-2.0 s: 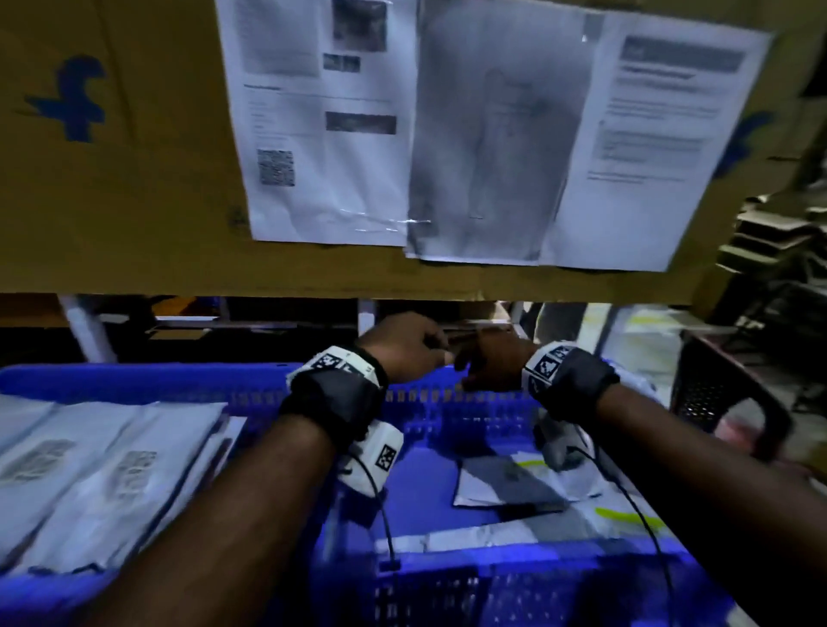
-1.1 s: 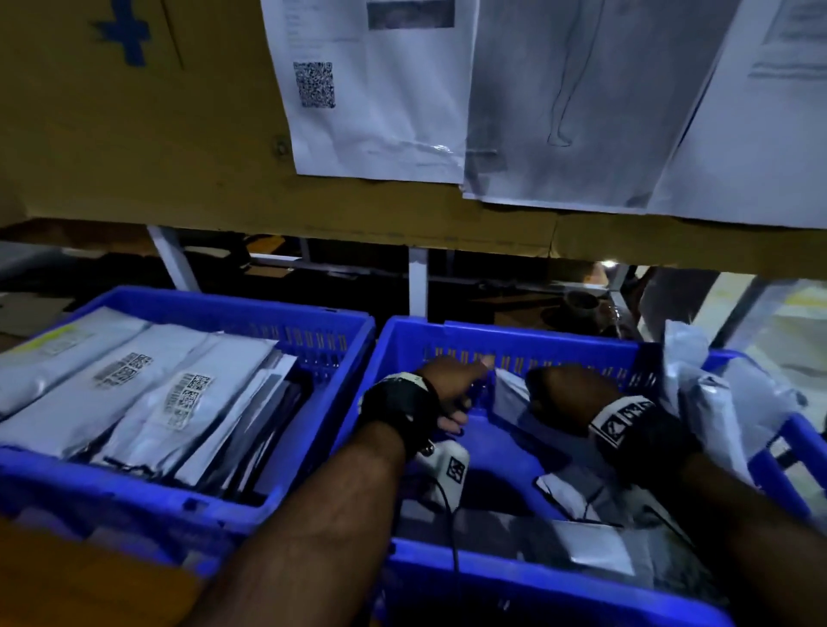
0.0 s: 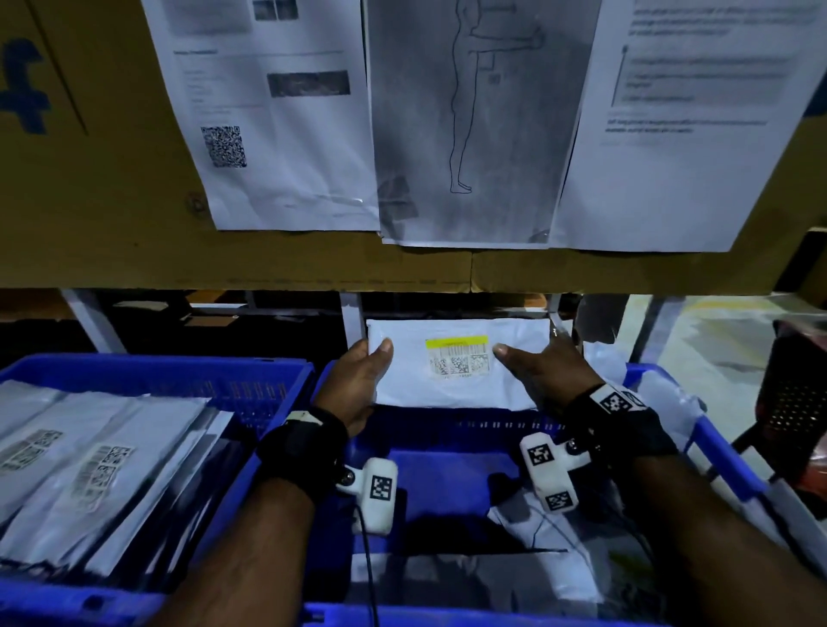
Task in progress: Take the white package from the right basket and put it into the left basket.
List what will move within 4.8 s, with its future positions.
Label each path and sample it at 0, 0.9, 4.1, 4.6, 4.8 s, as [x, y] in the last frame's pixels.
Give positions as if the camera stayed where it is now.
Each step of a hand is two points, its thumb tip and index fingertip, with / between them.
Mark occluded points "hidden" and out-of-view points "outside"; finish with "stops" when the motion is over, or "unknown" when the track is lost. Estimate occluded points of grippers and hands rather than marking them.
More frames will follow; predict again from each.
white package with yellow-striped label: [459, 363] [168, 401] [218, 517] stops
left hand: [389, 347]/[404, 341] [136, 422]/[141, 414] [410, 406]/[401, 400] [402, 449]/[402, 456] [400, 454]/[399, 460]
right hand: [495, 344]/[515, 344] [210, 333]/[236, 327] [433, 454]/[439, 439] unknown

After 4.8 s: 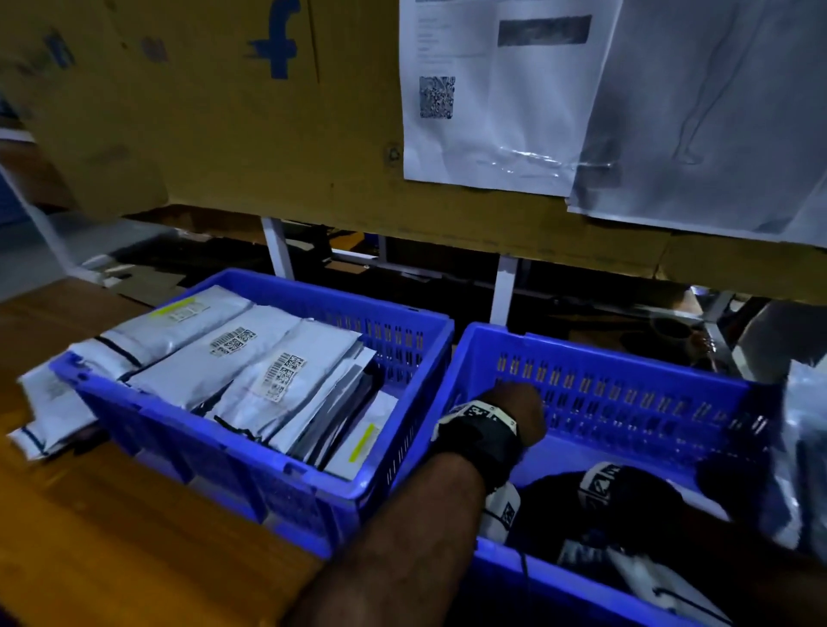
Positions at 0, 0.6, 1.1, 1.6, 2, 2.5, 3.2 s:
small white package with barcode label: hidden [567, 491] [571, 385] [572, 348] [581, 345] [584, 346] [582, 379]
left hand: [532, 426]/[528, 431] [544, 450]/[526, 444] [560, 354]/[552, 354] [526, 310]/[546, 326] [543, 349]/[534, 315] [567, 356]/[544, 320] [541, 327]/[513, 310]

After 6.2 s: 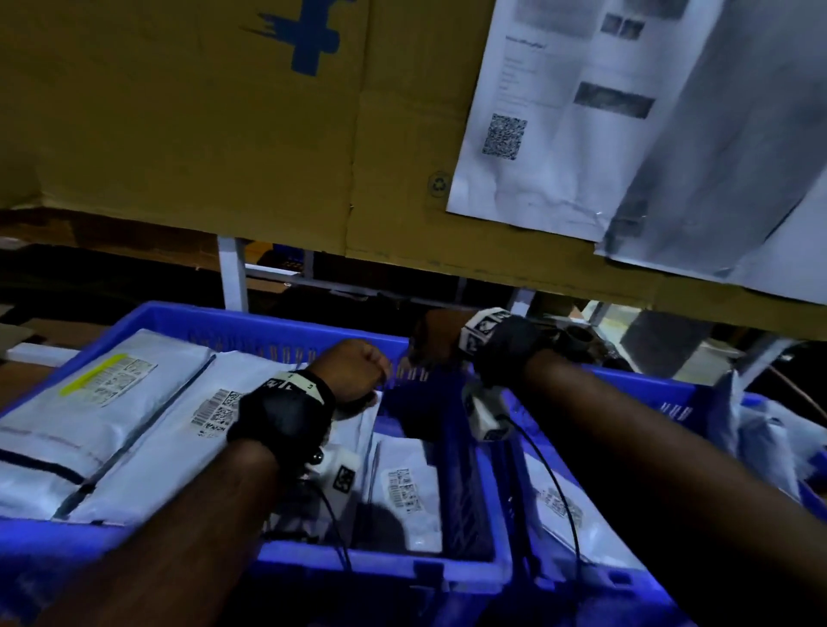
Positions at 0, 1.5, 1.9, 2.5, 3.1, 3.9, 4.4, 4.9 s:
flat white package with barcode label: [571, 520] [571, 520] [550, 475] [633, 401] [644, 403] [656, 399] [603, 331] [615, 324]
left hand: [379, 374]/[385, 379] [566, 416]/[569, 423] [556, 411]/[553, 416] [621, 389]/[609, 381] [633, 415]/[614, 401] [626, 403]/[610, 394] [619, 383]/[614, 364] [620, 366]/[610, 340]

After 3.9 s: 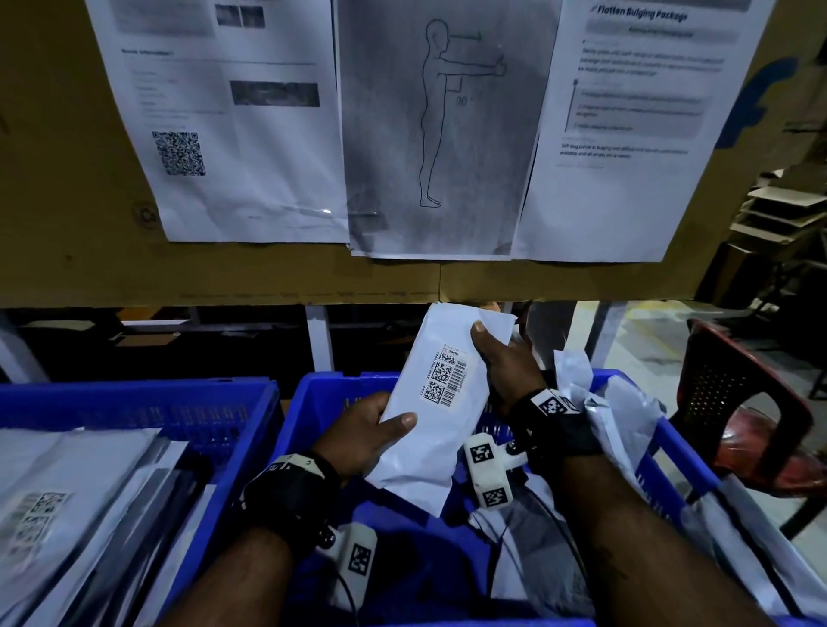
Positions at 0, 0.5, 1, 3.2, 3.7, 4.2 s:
flat white package with barcode label: [437, 403] [356, 338] [340, 332] [149, 552] [173, 533] [194, 516]
left hand: [415, 412]/[419, 402] [392, 392]/[396, 371] [362, 376]/[361, 348] [119, 485]/[138, 478] unknown
right hand: [471, 321]/[461, 318] [421, 395]/[416, 376] [401, 371]/[392, 328] unknown

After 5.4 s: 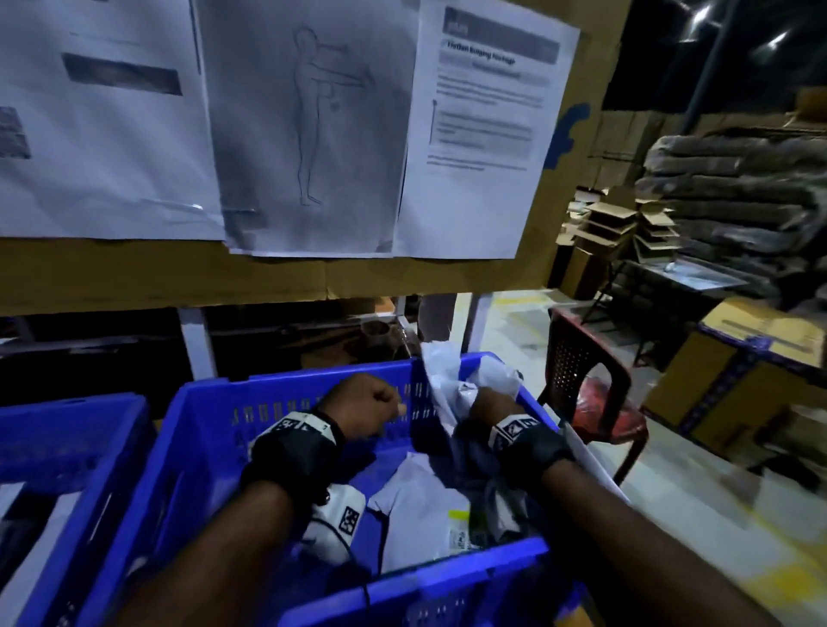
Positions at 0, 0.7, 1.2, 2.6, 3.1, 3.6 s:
long puffy white package: [452, 392] [367, 365] [345, 376] [348, 362] [342, 368] [309, 326]
left hand: [401, 408]/[395, 419] [382, 366]/[355, 320] [321, 346]/[354, 335] [357, 362]/[351, 333] [342, 349]/[331, 330] [299, 325]/[291, 309]
right hand: [469, 398]/[474, 409] [361, 335]/[370, 313] [362, 357]/[363, 360] [357, 399]/[346, 370] [359, 404]/[346, 380] [379, 349]/[367, 343]

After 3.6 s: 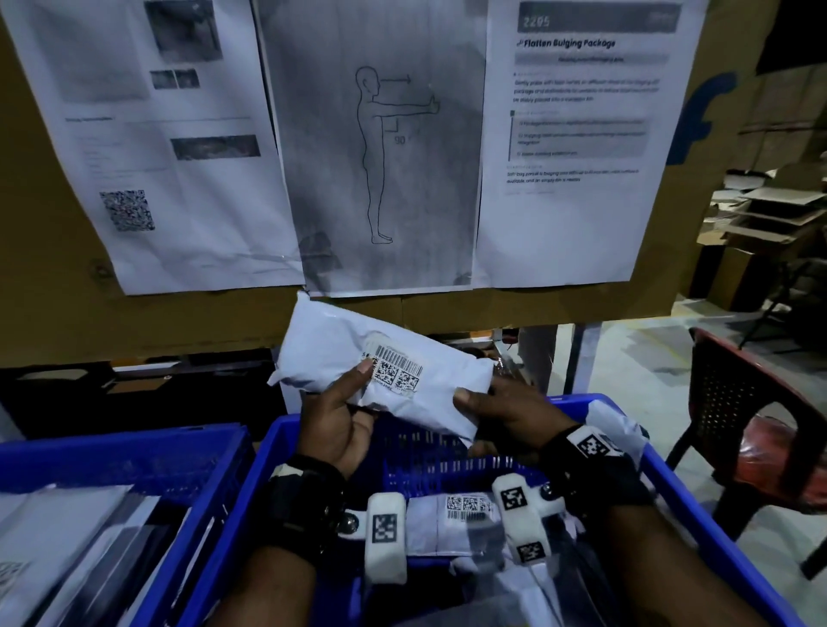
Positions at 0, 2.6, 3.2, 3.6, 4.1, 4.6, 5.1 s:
long puffy white package: [382, 367] [131, 610] stops
white package with black stripe: [454, 524] [454, 524] [454, 524] [454, 524] [435, 517] [393, 467] [392, 405]
left hand: [372, 366]/[368, 347] [84, 563]/[107, 536] [260, 420]/[260, 433] [401, 459]/[391, 474] [383, 487]/[363, 512] [383, 457]/[391, 457] [353, 409]/[354, 379]
right hand: [456, 394]/[445, 384] [175, 467]/[185, 462] [385, 431]/[395, 423] [467, 543]/[462, 501] [469, 542]/[475, 520] [426, 480]/[418, 476] [448, 384]/[472, 357]

